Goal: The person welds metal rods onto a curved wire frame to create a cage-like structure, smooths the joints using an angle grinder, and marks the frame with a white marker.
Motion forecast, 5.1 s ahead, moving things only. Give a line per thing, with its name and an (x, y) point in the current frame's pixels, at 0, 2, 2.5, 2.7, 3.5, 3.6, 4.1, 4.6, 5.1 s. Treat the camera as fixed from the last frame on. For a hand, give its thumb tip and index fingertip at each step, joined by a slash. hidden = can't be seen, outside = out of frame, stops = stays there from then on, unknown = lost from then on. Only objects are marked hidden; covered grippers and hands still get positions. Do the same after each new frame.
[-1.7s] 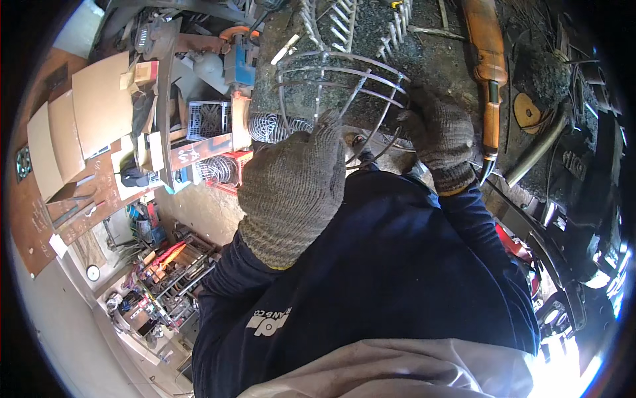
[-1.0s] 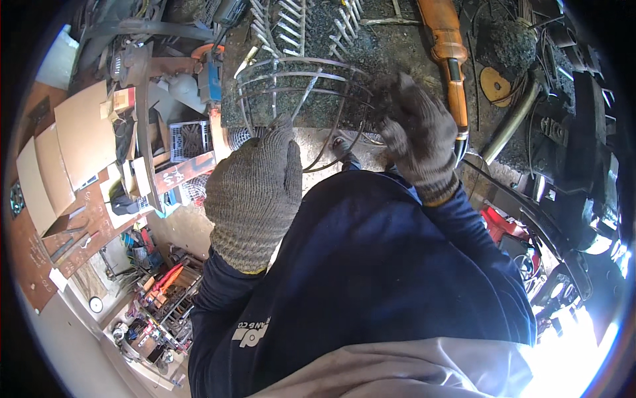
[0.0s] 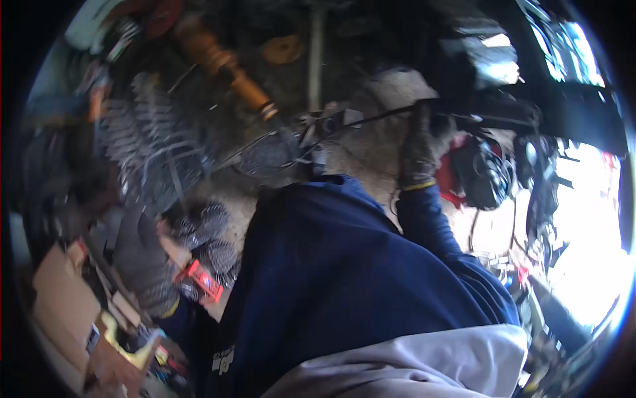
welding electrode holder: hidden (312, 63) (321, 71) (313, 73) (188, 291) (188, 304) (186, 298) (172, 269) (245, 65)
short thin metal rod: (176, 181) (146, 185) (146, 187) (144, 188) (186, 220) (176, 235) (172, 223) (173, 189) (179, 186)
left hand: (146, 219)/(141, 205) (153, 214)/(143, 205) (153, 212)/(143, 204) (151, 219)/(142, 207) (245, 246)/(217, 240) (240, 255)/(210, 247) (240, 253)/(207, 242) (244, 232)/(211, 219) (211, 209)/(201, 197)
right hand: (425, 103)/(437, 105) (313, 103)/(303, 88) (316, 99)/(298, 94) (303, 89)/(278, 97) (193, 237)/(156, 188) (186, 172)/(169, 124) (192, 143)/(172, 119) (196, 187)/(173, 135) (259, 116)/(243, 94)

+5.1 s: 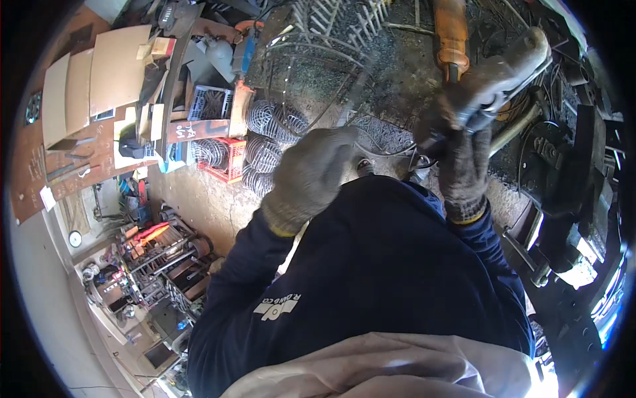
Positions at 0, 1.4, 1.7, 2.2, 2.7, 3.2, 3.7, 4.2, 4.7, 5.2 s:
welding electrode holder: (479, 95) (472, 160) (480, 143) (434, 96) (405, 93) (405, 90) (422, 90) (485, 131) (476, 142) (473, 152)
short thin metal rod: (343, 104) (328, 71) stops
left hand: (349, 148)/(349, 131) (306, 113)/(313, 86) (310, 112)/(313, 86) (311, 113)/(314, 89) (312, 114)/(315, 89) (312, 113)/(314, 90) (313, 113)/(314, 89) (312, 114)/(314, 90) (314, 112)/(318, 85) (311, 114)/(313, 91)
right hand: (451, 134)/(455, 107) (471, 181)/(451, 174) (484, 161)/(459, 144) (449, 109)/(415, 84) (383, 118)/(381, 104) (405, 111)/(392, 98) (410, 117)/(394, 110) (434, 156)/(427, 148) (450, 155)/(440, 150) (465, 173)/(449, 170)

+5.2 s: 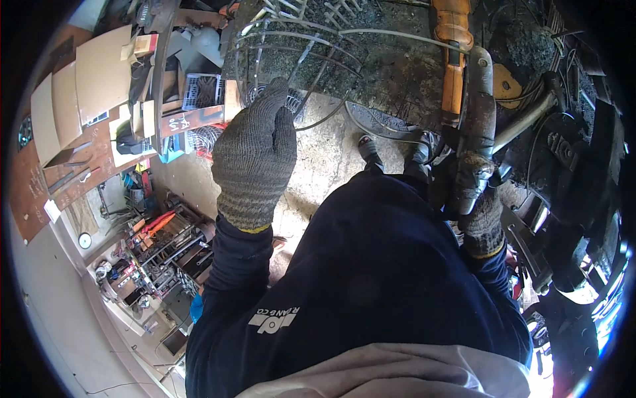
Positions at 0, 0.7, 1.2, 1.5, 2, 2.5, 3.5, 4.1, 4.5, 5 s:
welding electrode holder: (477, 141) (485, 144) (480, 144) (478, 144) (472, 142) (467, 138) (458, 145) (482, 142) (463, 145) (463, 148)
short thin metal rod: (299, 65) (299, 66) (300, 63) (299, 64) (300, 62) (300, 64) hidden hidden (303, 59) (318, 67)
left hand: (285, 113)/(284, 87) (291, 115)/(287, 88) (287, 113)/(283, 86) (286, 113)/(282, 87) (285, 112)/(283, 87) (284, 113)/(282, 89) (281, 115)/(272, 102) (285, 111)/(282, 84) (287, 114)/(283, 91) (300, 118)/(296, 97)
right hand: (467, 165)/(449, 160) (483, 169)/(455, 168) (486, 163)/(456, 163) (486, 162)/(452, 162) (487, 158)/(453, 158) (474, 157)/(448, 164) (469, 187)/(463, 171) (470, 181)/(458, 167) (479, 166)/(457, 169) (470, 173)/(451, 164)

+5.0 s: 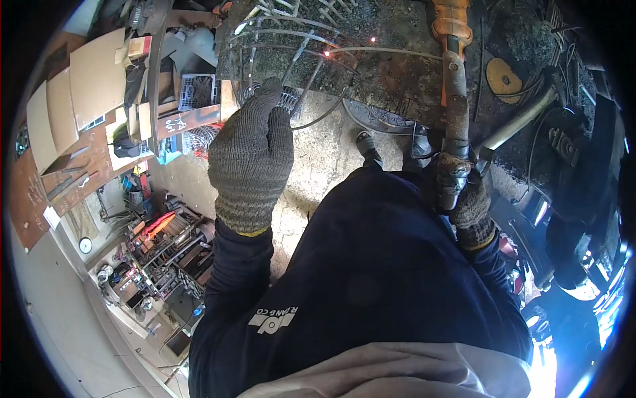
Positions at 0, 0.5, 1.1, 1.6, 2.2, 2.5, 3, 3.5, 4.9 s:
welding electrode holder: (455, 137) (453, 137) (449, 138) (460, 138) (456, 138) (457, 138) (482, 136) (458, 138) hidden
short thin metal rod: (295, 59) hidden hidden (291, 66) (301, 62) (306, 60) (315, 58) (305, 61) hidden
left hand: (279, 112)/(274, 90) (279, 114)/(275, 94) (282, 117)/(283, 91) (279, 117)/(274, 89) (273, 120)/(266, 102) (288, 117)/(277, 103) (295, 111)/(292, 86) (290, 113)/(289, 87) (274, 108)/(273, 84)
right hand: (463, 163)/(443, 154) (462, 166)/(445, 156) (466, 169)/(445, 161) (477, 164)/(449, 160) (472, 167)/(450, 160) (468, 172)/(453, 160) (469, 177)/(475, 159) (474, 157)/(448, 160) (459, 169)/(451, 153)

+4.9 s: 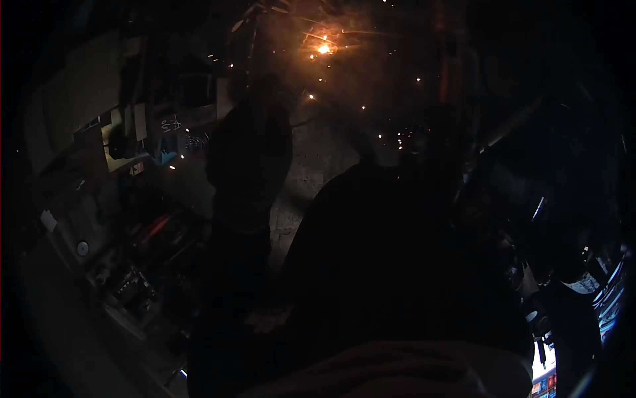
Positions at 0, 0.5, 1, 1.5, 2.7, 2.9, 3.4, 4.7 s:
curved wire cage frame: (288, 62) (288, 62) (288, 62) (288, 62) (288, 62) (288, 62) (299, 56) (301, 64)
welding electrode holder: hidden (453, 138) (468, 138) (483, 138) (439, 106) (218, 100) (181, 160) (191, 158)
short thin metal rod: hidden (307, 60) (309, 62) (311, 64) hidden hidden (221, 97) (219, 83)
left hand: (278, 108)/(278, 84) (292, 111)/(291, 85) (293, 113)/(295, 88) (296, 109)/(299, 87) (341, 173)/(342, 145) (317, 161)/(301, 131) (269, 158)/(248, 136) (267, 155)/(248, 127)
right hand: (459, 168)/(451, 153) (453, 166)/(443, 151) (442, 173)/(438, 158) (467, 166)/(470, 153) (441, 185)/(439, 124) (275, 193)/(280, 120) (366, 68)/(353, 22) (447, 116)/(451, 98)

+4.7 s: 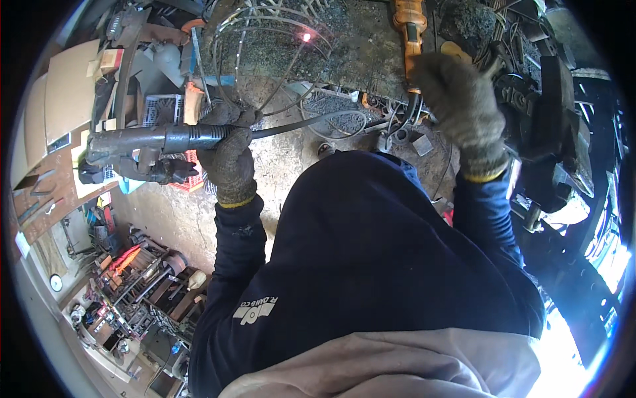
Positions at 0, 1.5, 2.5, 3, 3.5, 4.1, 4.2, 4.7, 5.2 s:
welding electrode holder: (164, 138) (177, 169) (148, 104) (155, 79) (164, 48) (189, 36) (198, 33) (212, 30) (221, 31)
short thin metal rod: (200, 65) (331, 104) (320, 128) (326, 103) (323, 110) (241, 74) (229, 67) (215, 57) (213, 55)
left hand: (240, 136)/(222, 109) (227, 187)/(242, 176) (175, 127)/(175, 104) (173, 104)/(178, 82) (168, 77)/(186, 54) (195, 73)/(206, 53) (202, 70)/(213, 51) (212, 74)/(230, 54) (216, 78)/(234, 58)
right hand: (407, 78)/(409, 67) (304, 130)/(294, 119) (304, 165)/(319, 156) (316, 114)/(329, 114) (313, 117)/(330, 117) (228, 119)/(244, 108) (219, 110)/(230, 95) (205, 89)/(219, 77) (201, 95)/(211, 74)

